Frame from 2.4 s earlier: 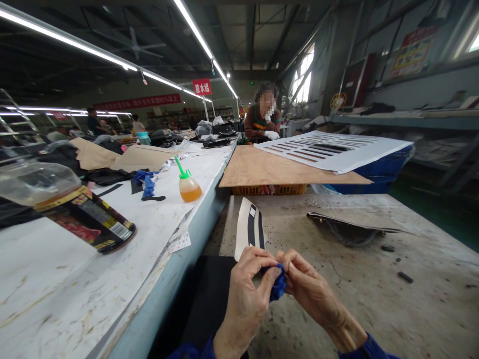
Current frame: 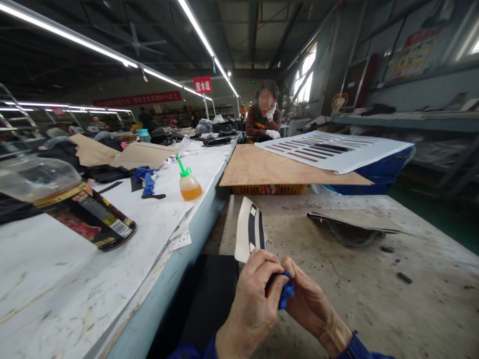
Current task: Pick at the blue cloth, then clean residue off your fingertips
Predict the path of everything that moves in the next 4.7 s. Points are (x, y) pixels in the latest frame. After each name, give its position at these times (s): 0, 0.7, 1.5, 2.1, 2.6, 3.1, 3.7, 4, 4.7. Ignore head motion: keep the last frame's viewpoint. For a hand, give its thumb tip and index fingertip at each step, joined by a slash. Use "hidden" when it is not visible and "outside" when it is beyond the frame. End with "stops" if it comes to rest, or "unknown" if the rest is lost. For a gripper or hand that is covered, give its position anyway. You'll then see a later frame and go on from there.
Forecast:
crumpled blue cloth: (285, 290) (279, 296) (276, 299) (274, 293) (271, 316) (266, 310) (265, 324) (271, 337) (274, 343)
left hand: (280, 274)/(288, 278) (271, 274)/(278, 285) (273, 273)/(273, 284) (272, 267)/(272, 274) (267, 257)/(271, 273) (266, 249)/(266, 270) (278, 260)/(282, 257) (284, 270)/(289, 268) (286, 272)/(292, 276)
right hand: (296, 272)/(292, 280) (279, 268)/(281, 280) (280, 272)/(282, 282) (294, 272)/(289, 281) (289, 275)/(283, 291) (308, 245)/(294, 274) (308, 276)/(275, 257) (325, 286)/(284, 270) (319, 294)/(287, 273)

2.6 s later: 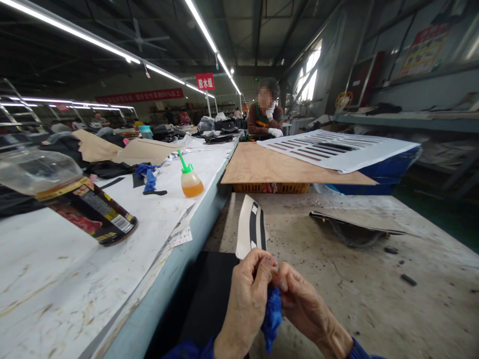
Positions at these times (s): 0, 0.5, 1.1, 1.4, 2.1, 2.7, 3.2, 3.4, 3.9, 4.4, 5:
crumpled blue cloth: (272, 315) (268, 309) (267, 323) (273, 336) (276, 343) (274, 342) (274, 339) (273, 340) (274, 345) (279, 353) hidden
left hand: (269, 256)/(273, 272) (269, 247)/(268, 268) (281, 259)/(285, 255) (287, 269)/(291, 268) (288, 271)/(295, 276) (286, 275)/(290, 281) (282, 262)/(287, 276) (286, 262)/(287, 270) (280, 264)/(279, 282) (293, 271)/(292, 273) (282, 274)/(288, 276)
right hand: (291, 275)/(285, 290) (311, 245)/(297, 273) (310, 276)/(278, 256) (328, 286)/(287, 269) (322, 294)/(290, 272) (317, 299)/(288, 276) (314, 294)/(285, 270) (313, 291)/(286, 267) (301, 301)/(280, 275) (314, 299)/(289, 270) (305, 297)/(284, 273)

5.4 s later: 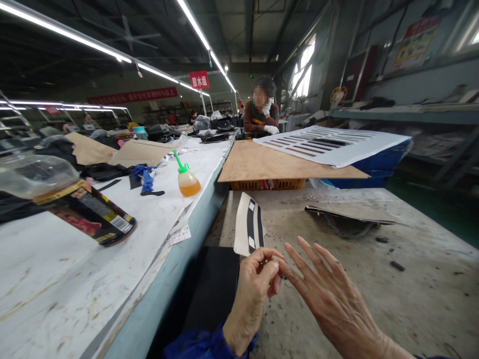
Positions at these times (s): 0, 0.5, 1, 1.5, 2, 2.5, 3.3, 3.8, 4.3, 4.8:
left hand: (278, 260)/(285, 262) (276, 263)/(281, 267) (271, 259)/(279, 267) (281, 261)/(281, 271) (285, 261)/(295, 279) (290, 282)/(290, 279) (290, 292)/(287, 284) (290, 267)/(289, 280) (295, 269)/(290, 267) (305, 312)/(308, 320)
right hand: (304, 280)/(281, 258) (302, 283)/(279, 263) (298, 284)/(276, 264) (304, 285)/(279, 266) (326, 288)/(286, 273) (330, 278)/(287, 276) (319, 280)/(285, 282) (328, 279)/(287, 275) (325, 278)/(288, 278) (325, 294)/(297, 309)

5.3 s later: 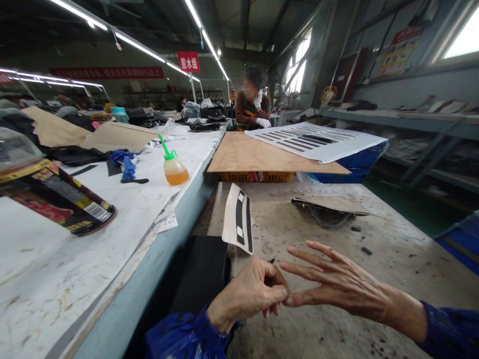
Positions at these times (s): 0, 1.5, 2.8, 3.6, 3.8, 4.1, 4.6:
left hand: (284, 296)/(289, 307) (299, 304)/(293, 314) (295, 291)/(292, 302) (277, 257)/(277, 272) (263, 246)/(268, 252) (271, 251)/(274, 249) (276, 250)/(281, 249)
right hand: (311, 280)/(284, 303) (325, 326)/(299, 315) (326, 304)/(292, 305) (330, 293)/(286, 294) (300, 302)/(269, 299) (244, 311)/(232, 303) (305, 265)/(301, 257)

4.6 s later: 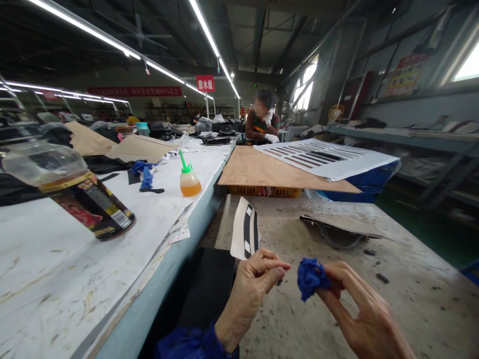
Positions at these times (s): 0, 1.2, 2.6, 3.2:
crumpled blue cloth: (311, 277) (308, 272) (276, 215) (276, 215)
left hand: (287, 269)/(291, 269) (287, 291)/(277, 305) unknown
right hand: (316, 288)/(312, 278) (305, 292)/(302, 297) (293, 212)/(284, 216) (324, 213)/(323, 227)

